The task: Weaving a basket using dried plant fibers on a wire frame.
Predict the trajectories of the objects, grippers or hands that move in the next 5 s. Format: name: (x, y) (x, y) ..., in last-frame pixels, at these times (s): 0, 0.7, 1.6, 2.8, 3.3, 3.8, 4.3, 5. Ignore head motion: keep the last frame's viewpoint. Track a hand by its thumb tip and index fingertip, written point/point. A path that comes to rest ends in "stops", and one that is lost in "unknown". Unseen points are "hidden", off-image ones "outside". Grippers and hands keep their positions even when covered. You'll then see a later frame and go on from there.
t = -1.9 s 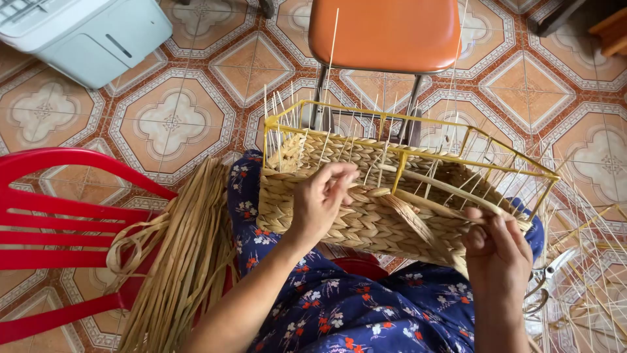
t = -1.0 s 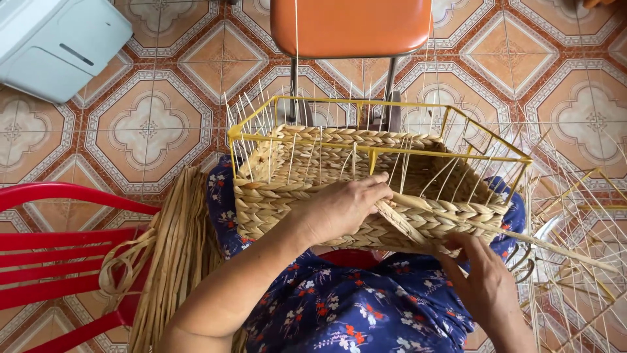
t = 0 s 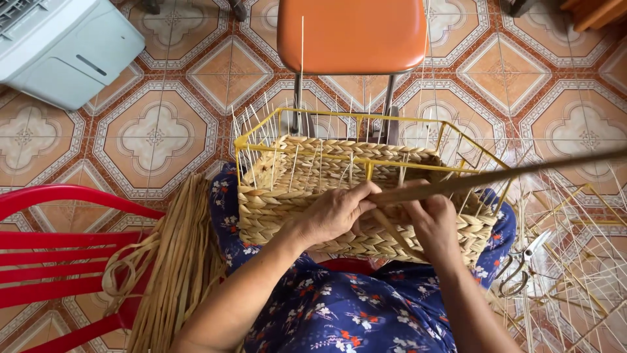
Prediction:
short dried fiber strand: (397, 233) (428, 267) (527, 245) (509, 209) (485, 214) (499, 215) (431, 216) (440, 261)
long dried fiber strand: (495, 176) (474, 229) (476, 277) (502, 299) (452, 273) (422, 242) (502, 136) (534, 237)
left hand: (375, 205)/(378, 197) (384, 189)/(389, 193) (388, 200)/(390, 198) (390, 202)/(388, 198) (409, 207)/(414, 203) (396, 203)/(398, 181) (409, 198)/(401, 195) (411, 198)/(413, 201)
right hand: (398, 200)/(397, 194) (448, 233)/(460, 227) (415, 199)/(413, 193) (409, 211)/(412, 205) (447, 234)/(455, 220) (436, 247)/(446, 232) (444, 227)/(447, 216) (442, 224)/(446, 202)

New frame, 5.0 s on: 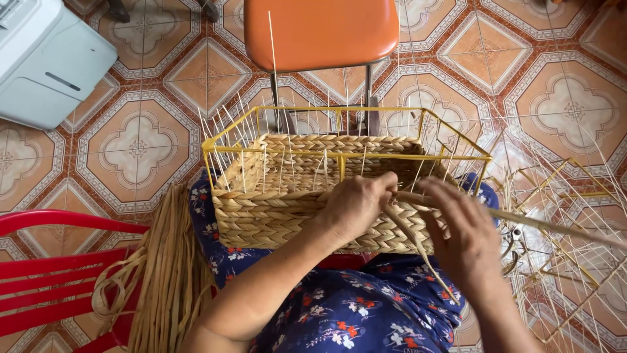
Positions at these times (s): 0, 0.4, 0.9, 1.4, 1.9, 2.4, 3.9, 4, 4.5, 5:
short dried fiber strand: (421, 250) (421, 251) (414, 227) (501, 248) (503, 199) (448, 208) (452, 268) (448, 266) (430, 226) (512, 190)
long dried fiber strand: (509, 218) (481, 222) (512, 220) (511, 262) (455, 261) (460, 251) (533, 234) (530, 234) (531, 224) (561, 280)
left hand: (389, 190)/(391, 193) (394, 189)/(398, 191) (405, 224)/(413, 187) (404, 208)/(401, 202) (410, 198)/(408, 202) (388, 190)/(382, 187) (442, 211)/(440, 201) (431, 198)/(432, 199) (419, 204)/(422, 175) (437, 205)/(432, 201)
right hand: (418, 214)/(419, 192) (453, 219)/(460, 214) (429, 248)/(431, 238) (418, 197)/(419, 182) (448, 216)/(453, 192) (473, 223)/(482, 215) (472, 225)/(487, 210) (472, 228)/(487, 217) (440, 249)/(449, 237) (449, 210)/(453, 191)

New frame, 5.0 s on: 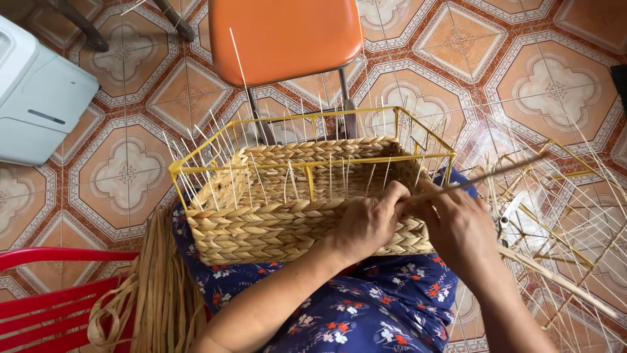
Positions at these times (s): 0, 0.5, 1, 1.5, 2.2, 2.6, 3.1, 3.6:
short dried fiber strand: (475, 179) (438, 195) (440, 199) (446, 198) (443, 210) (451, 212) (442, 207) (437, 193)
long dried fiber strand: (529, 265) (468, 252) (474, 245) (505, 173) (538, 208) (500, 216) (510, 194) (534, 236)
left hand: (405, 202)/(401, 198) (408, 194)/(408, 198) (392, 189)/(388, 185) (423, 196)/(415, 192) (417, 188)/(418, 195) (430, 188)/(428, 185) (418, 192)/(421, 169) (434, 194)/(425, 191)
right hand: (420, 205)/(422, 185) (449, 206)/(457, 187) (471, 213)/(476, 206) (467, 207)/(474, 194) (455, 198)/(456, 184) (467, 206)/(471, 201) (463, 224)/(471, 215) (444, 182)/(443, 172)

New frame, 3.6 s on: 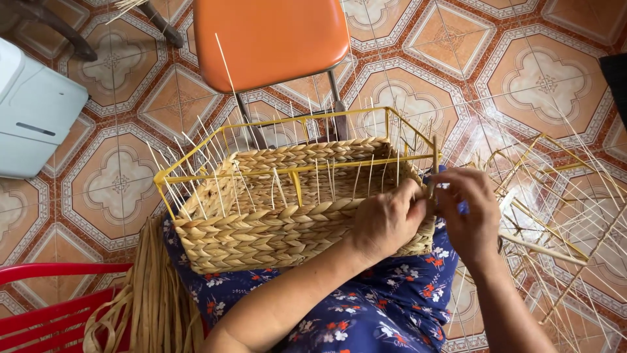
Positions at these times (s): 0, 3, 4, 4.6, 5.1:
woven basket on yellow wire frame: (300, 193) (297, 208) (303, 194) stops
short dried fiber strand: (430, 201) hidden (463, 188) (445, 188) (443, 189)
long dried fiber strand: (529, 246) hidden (504, 251) (494, 238) (483, 231)
long pale dried fiber strand: hidden (90, 252) hidden (549, 245) (567, 210)
left hand: (426, 202)/(418, 199) (87, 277)/(103, 267) (433, 203)/(435, 192) (425, 180)/(421, 189) (429, 181)/(428, 192)
right hand: (437, 190)/(435, 179) (381, 232)/(378, 221) (624, 285)/(623, 267) (454, 189)/(448, 183) (450, 190)/(445, 183)

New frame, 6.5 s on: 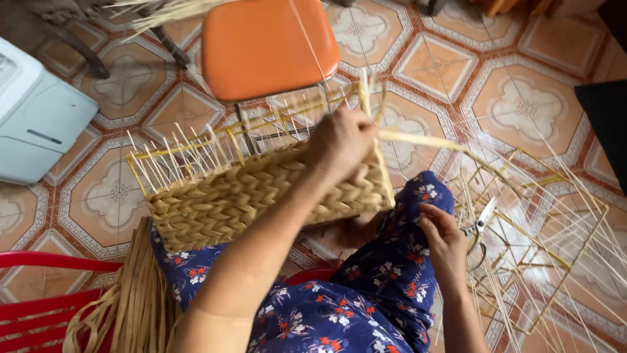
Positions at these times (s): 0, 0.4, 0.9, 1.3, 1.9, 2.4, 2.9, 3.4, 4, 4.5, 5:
woven basket on yellow wire frame: (269, 176) (248, 130) (301, 229) (299, 246) (237, 277) (247, 270) (201, 286) (237, 263) (253, 255) (260, 250) (244, 255)
long dried fiber strand: (377, 108) (201, 43) (270, 215) (268, 268) (241, 293) (190, 266) (217, 294) (213, 291) (211, 278) (233, 272) (217, 313)
long pale dried fiber strand: (451, 145) (367, 30) (266, 321) outside outside outside outside (271, 334) (297, 280) (317, 280) (305, 289)
left hand: (376, 126)/(371, 138) (144, 76)/(150, 111) (189, 260)/(186, 268) (179, 306)/(172, 308) (175, 309)/(157, 303) (160, 312)/(159, 304) (149, 315)/(156, 307) (178, 306)/(191, 287) (195, 297)/(179, 288) (213, 274)/(209, 278) (177, 293)/(172, 288)
right hand: (422, 220)/(422, 208) (433, 191)/(433, 170) (402, 243)/(401, 212) (399, 275)/(403, 238) (383, 261)/(391, 242) (196, 300)/(184, 292) (266, 287)/(261, 275) (235, 307)/(223, 296) (229, 269)/(215, 246) outside/(218, 346) (269, 290)/(256, 275)

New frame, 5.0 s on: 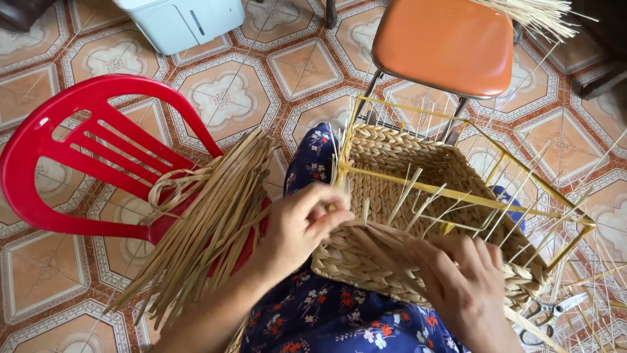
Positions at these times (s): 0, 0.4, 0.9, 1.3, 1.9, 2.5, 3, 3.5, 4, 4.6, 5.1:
long dried fiber strand: (377, 250) (384, 260) (437, 219) (396, 234) (441, 242) (425, 247) (428, 275) (422, 283) (408, 261) (429, 252) (440, 245)
long pale dried fiber strand: (470, 279) (466, 284) (396, 262) (399, 313) (415, 297) (510, 227) (472, 291) (505, 275) (496, 297) (473, 304) (456, 309)
left hand: (349, 212)/(344, 205) (367, 217)/(362, 198) (375, 225)/(373, 222) (382, 224)/(382, 221) (363, 211)/(351, 211) (392, 230)/(385, 232) (392, 228)/(393, 224) (417, 247)/(425, 228) (387, 224)/(386, 216) (411, 247)/(409, 238) (425, 246)/(426, 233)
right hand: (418, 259)/(417, 240) (402, 294)/(405, 270) (410, 254)/(414, 241) (379, 263)/(376, 248) (438, 270)/(449, 261) (438, 276)/(443, 266) (440, 241)/(435, 234) (466, 272)/(482, 255) (424, 331)/(422, 285) (431, 254)/(433, 237) (453, 261)/(466, 246)

